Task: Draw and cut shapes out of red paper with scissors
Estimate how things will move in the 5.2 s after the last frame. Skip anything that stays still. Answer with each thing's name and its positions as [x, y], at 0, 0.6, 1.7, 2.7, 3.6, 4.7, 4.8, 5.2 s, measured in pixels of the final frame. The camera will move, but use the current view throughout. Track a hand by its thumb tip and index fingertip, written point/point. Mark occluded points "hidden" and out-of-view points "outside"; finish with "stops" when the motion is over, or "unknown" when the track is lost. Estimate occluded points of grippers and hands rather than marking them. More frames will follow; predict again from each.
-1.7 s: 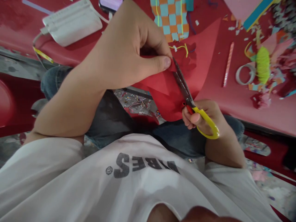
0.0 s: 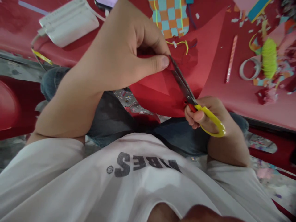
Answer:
yellow and red handled scissors: [192, 101] [193, 101] [280, 83] [258, 72] [240, 72] [260, 66] [260, 65] [246, 67]
red paper sheet: [181, 72] [183, 69] [203, 57] [224, 68] [218, 79] [231, 64] [231, 63] [231, 65]
small red paper cutout: hidden hidden hidden hidden hidden [200, 82] [200, 81] [196, 86]
left hand: [165, 64]/[167, 62] [165, 59]/[167, 61] [185, 58]/[168, 58] [186, 86]/[185, 88] [194, 91]/[174, 99] [207, 84]/[189, 89] [205, 81]/[188, 87] [200, 85]/[189, 82]
right hand: [191, 117]/[193, 121] [192, 116]/[194, 122] [205, 99]/[223, 104] [196, 87]/[214, 96] [182, 98]/[212, 101] [202, 76]/[212, 84] [200, 78]/[211, 85] [190, 87]/[211, 90]

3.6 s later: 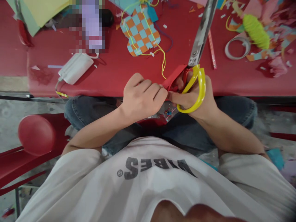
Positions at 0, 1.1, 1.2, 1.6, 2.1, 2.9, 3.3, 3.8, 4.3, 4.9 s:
yellow and red handled scissors: [194, 63] [209, 53] [208, 52] [199, 57] [189, 64] [203, 71] [199, 65] [198, 64] [165, 96] [165, 97]
red paper sheet: [178, 74] [184, 60] [184, 59] [182, 70] stops
small red paper cutout: hidden [170, 79] [169, 79] [169, 84] [166, 89] [162, 86] [163, 90] [164, 90] [150, 72] [145, 68]
left hand: [166, 88]/[155, 99] [174, 79]/[165, 87] [172, 78]/[164, 86] [170, 82]/[164, 81] [163, 91]/[162, 90] [164, 85]/[160, 89] [162, 89]/[156, 92] [167, 89]/[161, 93] [148, 70]/[146, 77] [144, 66]/[143, 78]
right hand: [159, 97]/[185, 92] [167, 75]/[183, 78] [167, 77]/[182, 79] [163, 86]/[183, 83] [162, 92]/[179, 89] [162, 83]/[180, 86] [161, 91]/[179, 88] [165, 88]/[177, 89] [161, 112]/[164, 114] [161, 112]/[166, 114]

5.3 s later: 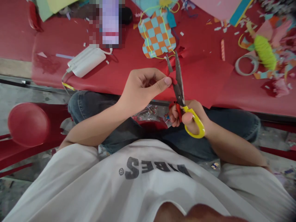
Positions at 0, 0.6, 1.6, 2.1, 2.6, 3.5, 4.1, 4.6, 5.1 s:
small red paper cutout: [173, 78] [174, 81] [173, 80] [169, 76] [167, 74] [162, 72] [163, 72] [163, 73] [166, 74]
left hand: [183, 79]/[168, 87] [184, 90]/[164, 95] [178, 84]/[162, 89] [175, 81]/[158, 86] [170, 80]/[159, 83] [168, 76]/[151, 79] [170, 78]/[153, 80] [170, 78]/[156, 82] [169, 74]/[158, 82]
right hand: [184, 117]/[178, 121] [193, 116]/[179, 122] [198, 115]/[179, 123] [196, 116]/[179, 123] [193, 115]/[181, 124] [192, 114]/[188, 123] [182, 114]/[186, 123] [178, 114]/[184, 124] [176, 113]/[181, 124]

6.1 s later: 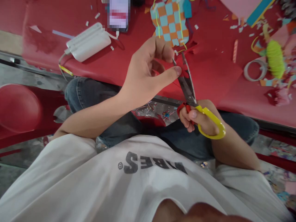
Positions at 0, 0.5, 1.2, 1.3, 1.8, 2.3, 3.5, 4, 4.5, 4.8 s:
yellow and red handled scissors: [192, 103] [194, 108] stops
small red paper cutout: [182, 68] [182, 74] [183, 75] [182, 75] [185, 75] stops
left hand: [183, 73]/[172, 64] [191, 71]/[171, 77] [189, 73]/[171, 77] [191, 75]/[173, 76] [193, 81]/[167, 70] [184, 76]/[172, 82] [187, 76]/[172, 81] [189, 66]/[170, 79] [192, 75]/[169, 80] [191, 71]/[170, 78]
right hand: [184, 112]/[187, 125] [188, 119]/[190, 128] [189, 123]/[190, 131] [188, 123]/[190, 131] [188, 121]/[188, 130] [186, 120]/[187, 129] stops

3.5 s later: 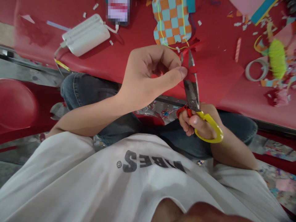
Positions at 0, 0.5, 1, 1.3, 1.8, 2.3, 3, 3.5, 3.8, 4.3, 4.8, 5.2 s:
small red paper cutout: [189, 70] [189, 70] [189, 70] [190, 71] [189, 71] [189, 71] [189, 70] [185, 70] [182, 69] [180, 65] [181, 67] [180, 65]
left hand: [191, 73]/[175, 79] [194, 63]/[171, 77] [197, 72]/[171, 78] [196, 68]/[172, 76] [193, 68]/[174, 77] [200, 68]/[175, 77] [190, 73]/[173, 76] [190, 62]/[180, 72] [179, 61]/[173, 68] [180, 54]/[174, 68] [180, 61]/[172, 71] [180, 54]/[171, 67]
right hand: [188, 120]/[187, 128] [188, 119]/[188, 130] [187, 119]/[187, 129] [187, 120]/[187, 129] [186, 120]/[186, 128] [183, 124]/[187, 128] [183, 121]/[187, 125] stops

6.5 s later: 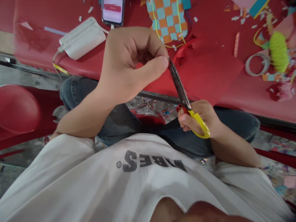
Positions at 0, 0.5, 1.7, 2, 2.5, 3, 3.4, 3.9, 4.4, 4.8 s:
yellow and red handled scissors: [188, 108] [186, 101] [238, 57] [243, 56] stops
red paper sheet: [207, 71] [207, 71] [250, 48] [251, 52] stops
small red paper cutout: [169, 63] [166, 55] hidden hidden hidden hidden hidden hidden hidden hidden
checkered paper craft with yellow string: [167, 18] [167, 18] [167, 18] [167, 18] [171, 17] [170, 24] [167, 25] stops
left hand: [165, 60]/[164, 70] [159, 55]/[163, 62] [160, 66]/[166, 59] [154, 56]/[158, 46] [152, 43]/[155, 34] [160, 44]/[166, 38] [156, 54]/[166, 49] [153, 53]/[162, 47] [148, 71]/[157, 71] [149, 59]/[162, 50]
right hand: [173, 123]/[184, 126] [172, 116]/[181, 122] [234, 63]/[253, 65] [212, 61]/[220, 63] [188, 85]/[187, 87] [189, 88]/[190, 91] [186, 57]/[181, 50] [184, 41]/[180, 38] [166, 65]/[166, 57] [174, 74]/[173, 73]

